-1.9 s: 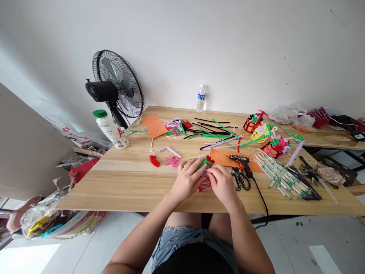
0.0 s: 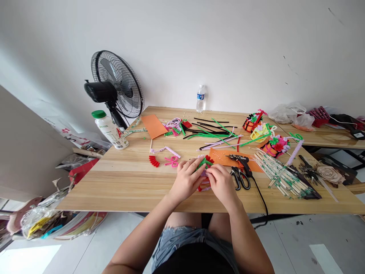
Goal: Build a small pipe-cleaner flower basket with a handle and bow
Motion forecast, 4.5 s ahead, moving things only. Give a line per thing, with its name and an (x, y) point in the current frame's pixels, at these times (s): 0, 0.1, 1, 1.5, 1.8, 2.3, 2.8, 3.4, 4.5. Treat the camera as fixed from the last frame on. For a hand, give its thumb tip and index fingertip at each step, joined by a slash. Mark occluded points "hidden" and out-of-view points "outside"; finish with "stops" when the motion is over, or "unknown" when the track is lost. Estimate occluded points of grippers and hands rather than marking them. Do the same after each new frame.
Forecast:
right hand: (209, 171)/(204, 173) (209, 171)/(204, 173) (209, 171)/(204, 173) (209, 171)/(204, 173) (209, 171)/(206, 173) (213, 173)/(209, 174) (221, 173)/(218, 170) (208, 190)/(204, 184) unknown

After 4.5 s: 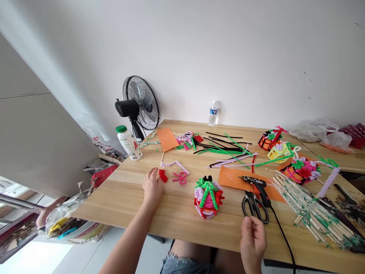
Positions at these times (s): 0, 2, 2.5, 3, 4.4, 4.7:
red pipe-cleaner petal strip: (163, 176) (209, 248) (207, 258) (203, 257) (202, 267) (204, 269)
left hand: (158, 178)/(158, 168) (206, 250)/(208, 265) (208, 261)/(213, 262) (207, 266)/(207, 235) outside/(204, 229) outside/(208, 237)

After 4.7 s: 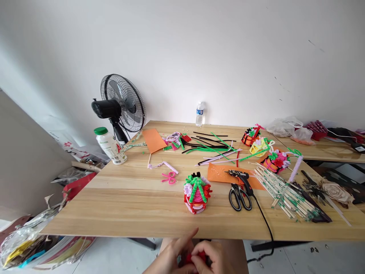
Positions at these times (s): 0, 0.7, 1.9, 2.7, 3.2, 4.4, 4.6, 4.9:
red pipe-cleaner petal strip: (195, 258) (164, 154) (160, 157) stops
hot pink pipe-cleaner flower: hidden hidden (184, 214) (211, 227) (212, 237) (206, 242) (207, 250) (202, 268)
left hand: (197, 271)/(198, 229) (164, 151)/(162, 148) (172, 206)/(172, 213) (205, 227)/(210, 230) (209, 241)/(210, 250) (208, 243)/(206, 260) (205, 251)/(206, 267) (200, 261)/(199, 272)

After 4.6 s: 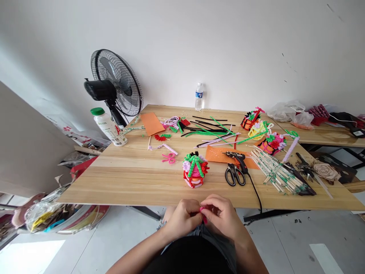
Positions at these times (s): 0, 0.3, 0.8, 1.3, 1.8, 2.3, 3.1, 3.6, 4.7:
hot pink pipe-cleaner flower: (204, 213) (199, 226) (200, 216) (199, 209) (195, 206) (198, 208) (196, 200) (194, 203) (194, 202)
left hand: (202, 214)/(203, 225) (198, 222)/(197, 229) (198, 217)/(197, 227) (200, 211)/(197, 221) (196, 206)/(192, 217) (198, 207)/(197, 213) (199, 199)/(198, 208) (199, 201)/(193, 211) (198, 203)/(193, 214)
right hand: (202, 208)/(199, 210) (204, 214)/(198, 223) (202, 212)/(196, 213) (204, 210)/(199, 208) (202, 207)/(196, 209) (202, 204)/(203, 213) (202, 201)/(201, 206) (203, 203)/(199, 206) (203, 205)/(197, 205)

